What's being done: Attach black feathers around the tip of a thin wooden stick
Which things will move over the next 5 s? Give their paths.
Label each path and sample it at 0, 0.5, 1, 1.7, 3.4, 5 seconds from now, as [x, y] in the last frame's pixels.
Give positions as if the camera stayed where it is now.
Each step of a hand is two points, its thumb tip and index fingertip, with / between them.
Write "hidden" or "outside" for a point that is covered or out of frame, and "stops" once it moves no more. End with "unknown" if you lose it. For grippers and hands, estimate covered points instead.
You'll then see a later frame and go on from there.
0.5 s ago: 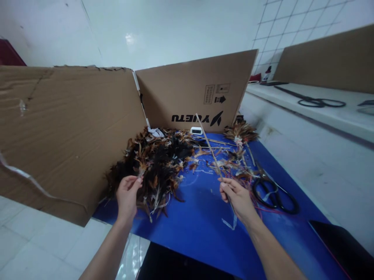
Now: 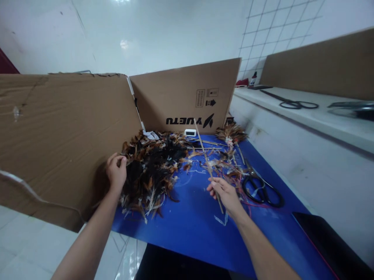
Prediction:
thin wooden stick: [209, 169] [194, 174] [181, 159] [182, 167] [195, 177] hidden
left hand: [126, 159]/[125, 158] [197, 180]/[201, 177] [184, 166]/[188, 167] [184, 169]/[189, 170] [197, 176]/[198, 177] unknown
right hand: [211, 182]/[209, 180] [201, 193]/[198, 195] [196, 224]/[188, 203] [203, 176]/[200, 168] [158, 185]/[159, 189] [155, 174]/[159, 181]

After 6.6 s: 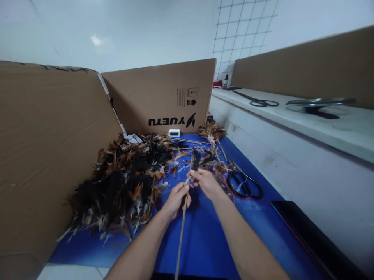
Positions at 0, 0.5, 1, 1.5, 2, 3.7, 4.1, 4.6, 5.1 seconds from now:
thin wooden stick: [183, 222] [181, 223] [180, 224] [179, 228] [178, 232] hidden [171, 245] [169, 253] [172, 239]
small black feather tuft: [195, 162] [204, 160] [195, 163] [194, 164] [190, 166] hidden [176, 170] stops
right hand: [191, 171]/[190, 175] [199, 167]/[197, 170] [192, 171]/[191, 175] [192, 172]/[191, 175] [188, 176]/[190, 175] [134, 203]/[132, 204] [98, 219]/[104, 216] [104, 213]/[106, 216] [103, 200]/[109, 196]

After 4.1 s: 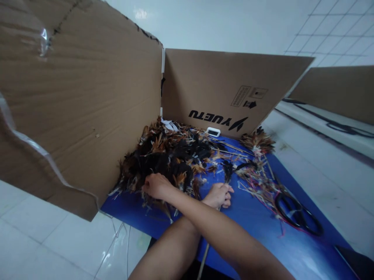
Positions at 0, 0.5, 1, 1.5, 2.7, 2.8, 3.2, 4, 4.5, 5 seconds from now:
thin wooden stick: [210, 240] [208, 246] [211, 235] [213, 229] [222, 229] [222, 229] [225, 230] [223, 230] [221, 230] [225, 231]
small black feather tuft: [227, 170] [227, 170] [228, 169] [230, 164] [240, 172] [240, 172] [243, 174] hidden hidden hidden
broad black feather bunch: hidden hidden [174, 153] [224, 153] [256, 172] [256, 173] [253, 170] [245, 167] stops
left hand: [229, 183]/[232, 190] [229, 183]/[233, 190] [229, 184]/[232, 190] [231, 183]/[227, 189] [240, 186]/[242, 194] [240, 186]/[243, 194] [243, 188]/[248, 197] [243, 188]/[240, 196] [241, 190]/[240, 199] [245, 189]/[245, 197]
right hand: [144, 189]/[146, 188] [146, 185]/[149, 189] [162, 175]/[164, 172] [215, 171]/[217, 179] [249, 184]/[248, 185] [248, 185]/[249, 186] [246, 186]/[245, 186] [242, 181]/[241, 190] [242, 181]/[234, 184] [243, 181]/[233, 184]

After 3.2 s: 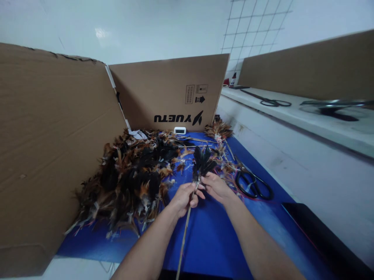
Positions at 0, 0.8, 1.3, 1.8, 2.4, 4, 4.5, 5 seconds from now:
thin wooden stick: [186, 229] [184, 229] [185, 230] [186, 230] [184, 230] [184, 233] [187, 236] [183, 237]
broad black feather bunch: [203, 162] [197, 161] [196, 161] [197, 161] [196, 162] [203, 164] [201, 165] [196, 166]
left hand: [196, 182]/[204, 188] [196, 181]/[198, 189] [197, 183]/[199, 191] [197, 182]/[202, 189] [194, 180]/[197, 189] [197, 183]/[203, 192] [198, 185]/[200, 191] [194, 184]/[193, 189]
right hand: [201, 178]/[202, 178] [196, 175]/[198, 183] [195, 175]/[192, 179] [196, 175]/[191, 180] [195, 175]/[190, 181] [196, 178]/[196, 184] [194, 179]/[192, 184] [193, 179]/[195, 185]

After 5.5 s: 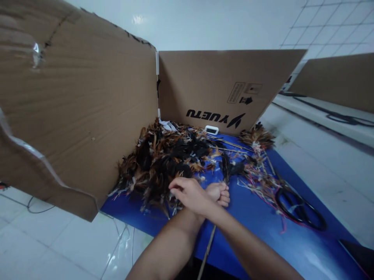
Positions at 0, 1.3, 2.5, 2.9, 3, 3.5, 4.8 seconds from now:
thin wooden stick: [213, 233] [213, 235] hidden hidden [214, 230] [214, 226] [222, 226]
long black feather bunch: hidden hidden [159, 141] [175, 137] [179, 137] [215, 133] [244, 161]
right hand: [174, 188]/[169, 190] [155, 171]/[156, 169] [149, 161]/[150, 161] [161, 155]/[157, 154] [166, 153]/[163, 153] [200, 149]/[197, 151] [233, 174]/[237, 178]

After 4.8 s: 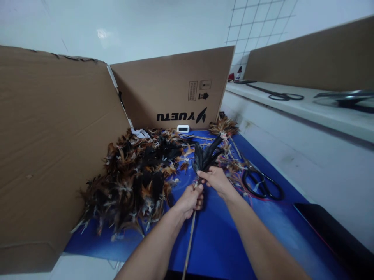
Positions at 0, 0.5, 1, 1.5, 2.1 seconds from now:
left hand: [205, 183]/[201, 189] [202, 179]/[201, 190] [201, 181]/[200, 190] [202, 181]/[200, 189] [200, 180]/[209, 190]
right hand: [197, 171]/[202, 174] [197, 173]/[200, 176] [197, 175]/[203, 177] [193, 171]/[195, 179] [198, 167]/[197, 178]

